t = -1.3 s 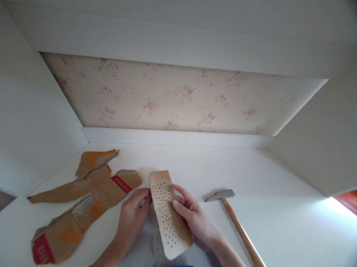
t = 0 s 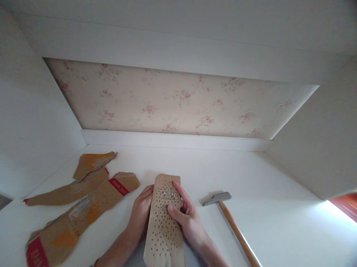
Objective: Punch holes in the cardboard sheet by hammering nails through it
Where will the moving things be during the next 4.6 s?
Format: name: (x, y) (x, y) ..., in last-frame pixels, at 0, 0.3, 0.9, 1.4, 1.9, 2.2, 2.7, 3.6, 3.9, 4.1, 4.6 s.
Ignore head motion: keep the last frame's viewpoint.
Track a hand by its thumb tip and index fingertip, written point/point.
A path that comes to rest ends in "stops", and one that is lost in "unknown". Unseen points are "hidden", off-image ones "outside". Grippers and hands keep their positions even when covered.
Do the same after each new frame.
perforated cardboard sheet: (165, 222) (164, 223) (164, 223) (177, 201) (183, 194) (181, 196) (183, 191) (182, 191) (182, 191) (183, 191) (180, 185)
left hand: (159, 197)/(167, 195) (159, 197)/(165, 194) (159, 199)/(165, 199) (150, 185)/(152, 182) (183, 183)/(186, 180) (173, 187)/(181, 181) (172, 182)/(176, 179) (159, 191)/(161, 194) (158, 191)/(160, 195) (157, 190)/(162, 186) (184, 194)/(183, 192)
right hand: (171, 206)/(173, 183) (171, 205)/(174, 183) (167, 204)/(170, 184) (182, 195)/(194, 178) (180, 200)/(186, 183) (178, 198)/(186, 181) (182, 189)/(196, 176) (184, 191)/(197, 178) (185, 191)/(198, 178) (185, 191)/(198, 178) (181, 201)/(187, 184)

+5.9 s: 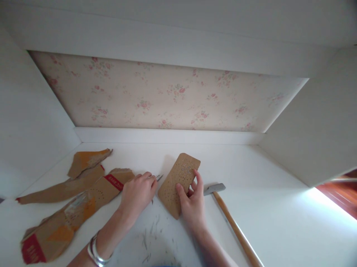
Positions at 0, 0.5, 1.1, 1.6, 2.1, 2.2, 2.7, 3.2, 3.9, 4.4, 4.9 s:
perforated cardboard sheet: (178, 185) (177, 185) (173, 187) (168, 196) (166, 201) (166, 200) (167, 198) (171, 197) (173, 202) (173, 202) (169, 197)
left hand: (153, 180)/(152, 186) (156, 183)/(156, 186) (160, 174)/(161, 171) (167, 177)/(173, 176) (166, 176)/(171, 179) (167, 177)/(170, 181) (168, 176)/(170, 179) (172, 181)/(166, 167) (175, 188)/(173, 172) (176, 188)/(177, 172) (167, 184)/(172, 180)
right hand: (181, 183)/(194, 171) (181, 184)/(193, 171) (177, 188)/(194, 170) (171, 198)/(175, 181) (173, 194)/(174, 182) (174, 193)/(175, 180) (173, 193)/(173, 183) (174, 192)/(173, 186) (172, 200)/(172, 188) (173, 202)/(173, 191) (170, 200)/(169, 187)

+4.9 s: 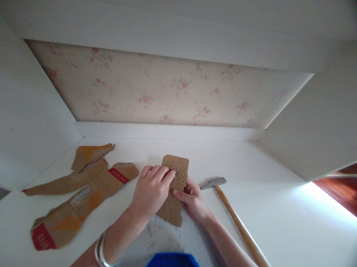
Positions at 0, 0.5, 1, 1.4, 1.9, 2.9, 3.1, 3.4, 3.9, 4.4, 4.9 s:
left hand: (171, 177)/(175, 173) (164, 181)/(172, 173) (166, 178)/(172, 170) (167, 177)/(170, 176) (164, 180)/(170, 180) (152, 171)/(153, 173) (151, 173)/(152, 177) (161, 176)/(160, 175) (163, 172)/(165, 173) (176, 176)/(177, 172) (175, 173)/(178, 174)
right hand: (174, 192)/(173, 180) (170, 193)/(170, 178) (178, 182)/(175, 177) (177, 182)/(175, 183) (180, 180)/(179, 190) (188, 174)/(186, 184) (187, 175)/(185, 184) (187, 174)/(185, 184) (187, 177)/(185, 183) (183, 182)/(179, 184) (187, 176)/(181, 174)

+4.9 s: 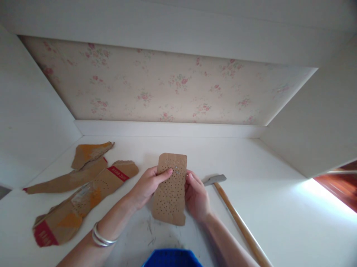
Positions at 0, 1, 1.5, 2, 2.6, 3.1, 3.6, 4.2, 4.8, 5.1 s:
perforated cardboard sheet: (170, 189) (172, 189) (169, 192) (173, 194) (173, 194) (174, 187) (174, 183) (183, 178) stops
left hand: (174, 171)/(178, 172) (179, 179)/(179, 163) (177, 177)/(176, 163) (181, 180)/(179, 165) (179, 181)/(180, 167) (175, 174)/(174, 174) (173, 177)/(173, 181) (156, 169)/(155, 173) (157, 174)/(155, 178) (160, 175)/(158, 179)
right hand: (187, 174)/(181, 172) (189, 171)/(177, 170) (189, 171)/(176, 169) (186, 173)/(176, 172) (189, 174)/(177, 175) (178, 181)/(174, 172) (177, 186)/(171, 178) (193, 175)/(189, 171) stops

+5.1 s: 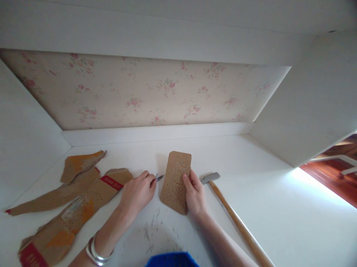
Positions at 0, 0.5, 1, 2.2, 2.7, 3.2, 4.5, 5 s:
perforated cardboard sheet: (176, 182) (174, 183) (169, 190) (179, 181) (175, 183) (171, 182) (169, 185) (162, 189)
left hand: (154, 180)/(154, 184) (160, 174)/(159, 178) (166, 178)/(167, 180) (150, 181)/(148, 186) (172, 183)/(172, 180) (172, 183)/(171, 182) (168, 184)/(171, 184) (165, 185)/(165, 190)
right hand: (185, 175)/(181, 172) (182, 179)/(177, 175) (174, 192)/(170, 178) (189, 173)/(185, 175) (178, 181)/(176, 178) (172, 186)/(172, 174) (172, 190)/(166, 175) (172, 197)/(165, 178)

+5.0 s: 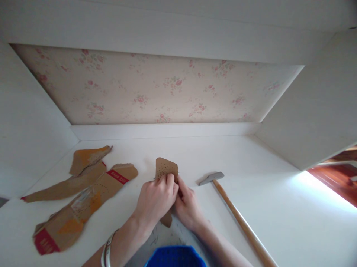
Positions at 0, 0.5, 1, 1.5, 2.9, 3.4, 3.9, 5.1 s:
perforated cardboard sheet: (167, 185) (169, 191) (177, 187) (175, 182) (220, 203) (212, 199) (220, 227) (192, 219)
blue plastic basket: (175, 258) (175, 258) (175, 258) (175, 258) (175, 258) (186, 251) (198, 244) (217, 241)
left hand: (170, 181)/(170, 186) (170, 179)/(171, 185) (168, 177)/(169, 184) (172, 177)/(172, 186) (144, 191)/(146, 183) unknown
right hand: (176, 194)/(170, 174) (178, 194)/(175, 171) (182, 187)/(184, 165) (186, 192)/(184, 167) (234, 195)/(227, 190) (223, 185)/(218, 176) (218, 204)/(206, 200) (227, 216)/(231, 238)

